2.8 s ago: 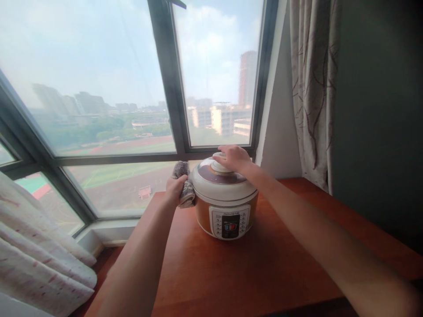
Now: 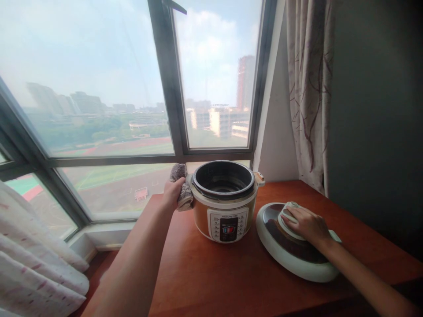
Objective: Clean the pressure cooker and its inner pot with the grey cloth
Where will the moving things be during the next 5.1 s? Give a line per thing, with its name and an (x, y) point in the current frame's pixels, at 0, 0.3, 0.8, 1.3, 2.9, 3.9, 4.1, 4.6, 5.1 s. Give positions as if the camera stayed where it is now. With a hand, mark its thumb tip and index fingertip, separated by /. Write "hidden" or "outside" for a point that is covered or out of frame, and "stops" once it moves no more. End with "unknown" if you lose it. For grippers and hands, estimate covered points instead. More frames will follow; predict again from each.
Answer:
grey cloth: (183, 188) (183, 188) (183, 189) (183, 188) (184, 160) (194, 166) (193, 166) (184, 161) (186, 149)
black-lined inner pot: (223, 179) (223, 179) (223, 179) (223, 179) (223, 179) (221, 166) (222, 165) (220, 163) (217, 151)
pressure cooker body: (224, 209) (224, 209) (224, 209) (224, 209) (219, 191) stops
left hand: (187, 180)/(184, 177) (187, 180)/(185, 179) (186, 180)/(185, 179) (185, 180)/(184, 180) (188, 157)/(184, 155) (197, 167)/(195, 160) (197, 167)/(194, 161) (195, 154)/(191, 154) (194, 142)/(192, 140)
right hand: (284, 216)/(286, 211) (282, 216)/(284, 211) (281, 215)/(283, 210) (252, 208)/(252, 193) (240, 165)/(244, 169) (239, 169)/(241, 167) (237, 166)/(239, 167) (240, 157)/(240, 160) (246, 144)/(253, 144)

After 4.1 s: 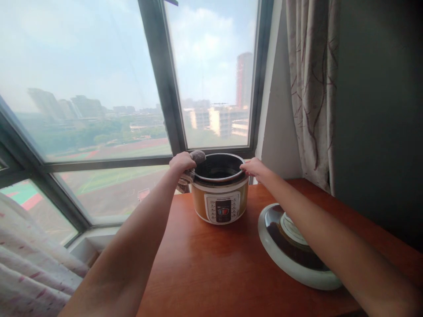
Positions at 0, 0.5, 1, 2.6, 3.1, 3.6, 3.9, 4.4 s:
grey cloth: (191, 167) (181, 163) (182, 151) (174, 292) (180, 283) (184, 276) (183, 260) (177, 260)
black-lined inner pot: (219, 168) (218, 167) (218, 154) (239, 292) (237, 276) (234, 265) (231, 253) (227, 254)
left hand: (195, 168)/(191, 163) (192, 155)/(188, 155) (190, 143)/(189, 140) (187, 284)/(180, 262) (190, 271)/(184, 264) (192, 258)/(186, 254) (194, 246)/(188, 239) (187, 243)/(183, 239)
right hand: (237, 166)/(239, 167) (239, 156)/(239, 160) (245, 143)/(253, 143) (283, 280)/(282, 270) (276, 262)/(276, 258) (270, 249)/(272, 247) (264, 241)/(266, 238) (262, 242)/(265, 242)

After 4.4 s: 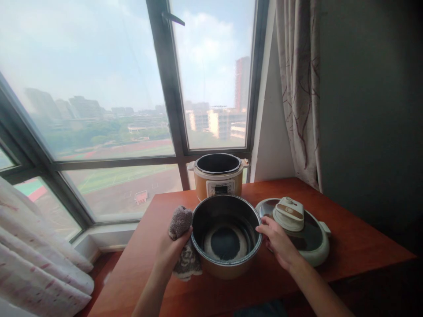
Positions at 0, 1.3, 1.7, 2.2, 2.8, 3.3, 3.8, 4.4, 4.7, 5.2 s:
grey cloth: (184, 240) (224, 216) (231, 213) (206, 254) (240, 243) (203, 254) (216, 262) (209, 260) (228, 258) (236, 257)
black-lined inner pot: (226, 235) (222, 241) (224, 242) (223, 230) (221, 236) (223, 229) (223, 224) (224, 229) (222, 231) (221, 233)
right hand: (255, 226)/(257, 226) (221, 223)/(215, 199) (237, 204)/(231, 197) (223, 261)/(211, 256) (265, 252)/(247, 246) (213, 261)/(206, 258) (214, 309)/(218, 279) (210, 280)/(208, 257) (230, 278)/(231, 258) (238, 276)/(240, 259)

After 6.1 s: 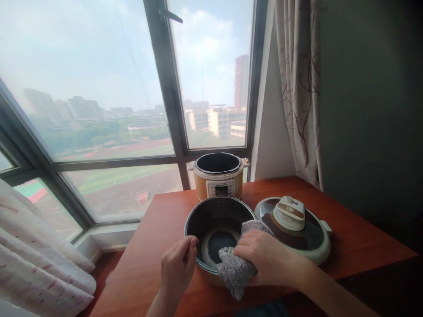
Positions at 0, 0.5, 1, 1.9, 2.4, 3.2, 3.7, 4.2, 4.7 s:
grey cloth: (238, 263) (221, 270) (241, 268) (238, 263) (234, 263) (243, 261) (228, 268) (240, 251) (234, 267)
left hand: (194, 242)/(197, 244) (197, 259)/(204, 251) (186, 247)/(194, 250) (190, 253)/(196, 260) (202, 274)/(212, 261) (187, 248)/(195, 253) (203, 274)/(209, 283) (182, 246)/(187, 255) (210, 286)/(220, 279)
right hand: (242, 282)/(242, 264) (213, 307)/(212, 275) (245, 294)/(245, 273) (239, 288)/(237, 266) (233, 287)/(232, 268) (248, 283)/(242, 263) (226, 295)/(225, 274) (245, 269)/(239, 257) (236, 300)/(235, 272)

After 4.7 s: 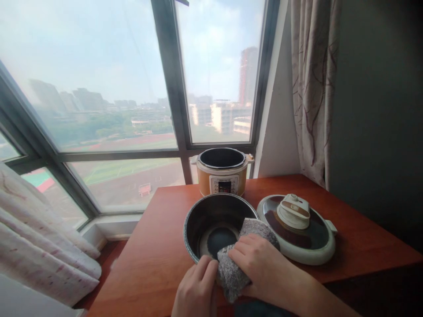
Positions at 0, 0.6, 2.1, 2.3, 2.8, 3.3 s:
grey cloth: (236, 262) (243, 266) (236, 254) (229, 259) (246, 249) (249, 241)
black-lined inner pot: (221, 232) (220, 242) (217, 229) (218, 228) (219, 235) (215, 230)
left hand: (211, 280)/(221, 273) (182, 239)/(187, 251) (206, 271)/(220, 262) (199, 259)/(210, 263) (188, 242)/(188, 255) (214, 245)/(229, 232)
right hand: (237, 295)/(236, 267) (249, 295)/(247, 272) (236, 283)/(235, 257) (226, 289)/(228, 260) (252, 267)/(240, 257) (282, 229)/(277, 218)

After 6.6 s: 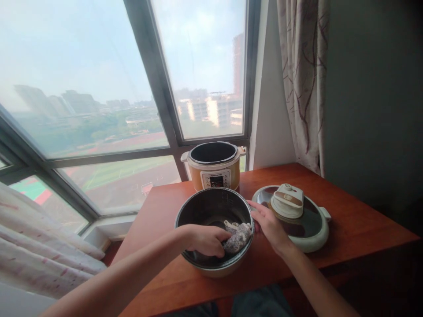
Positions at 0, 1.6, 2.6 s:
grey cloth: (237, 237) (242, 229) (244, 227)
left hand: (219, 261)/(241, 252) (229, 248)/(251, 234) (237, 251)/(256, 244)
right hand: (249, 211)/(243, 203) (253, 212)/(250, 200) (253, 226)/(256, 211)

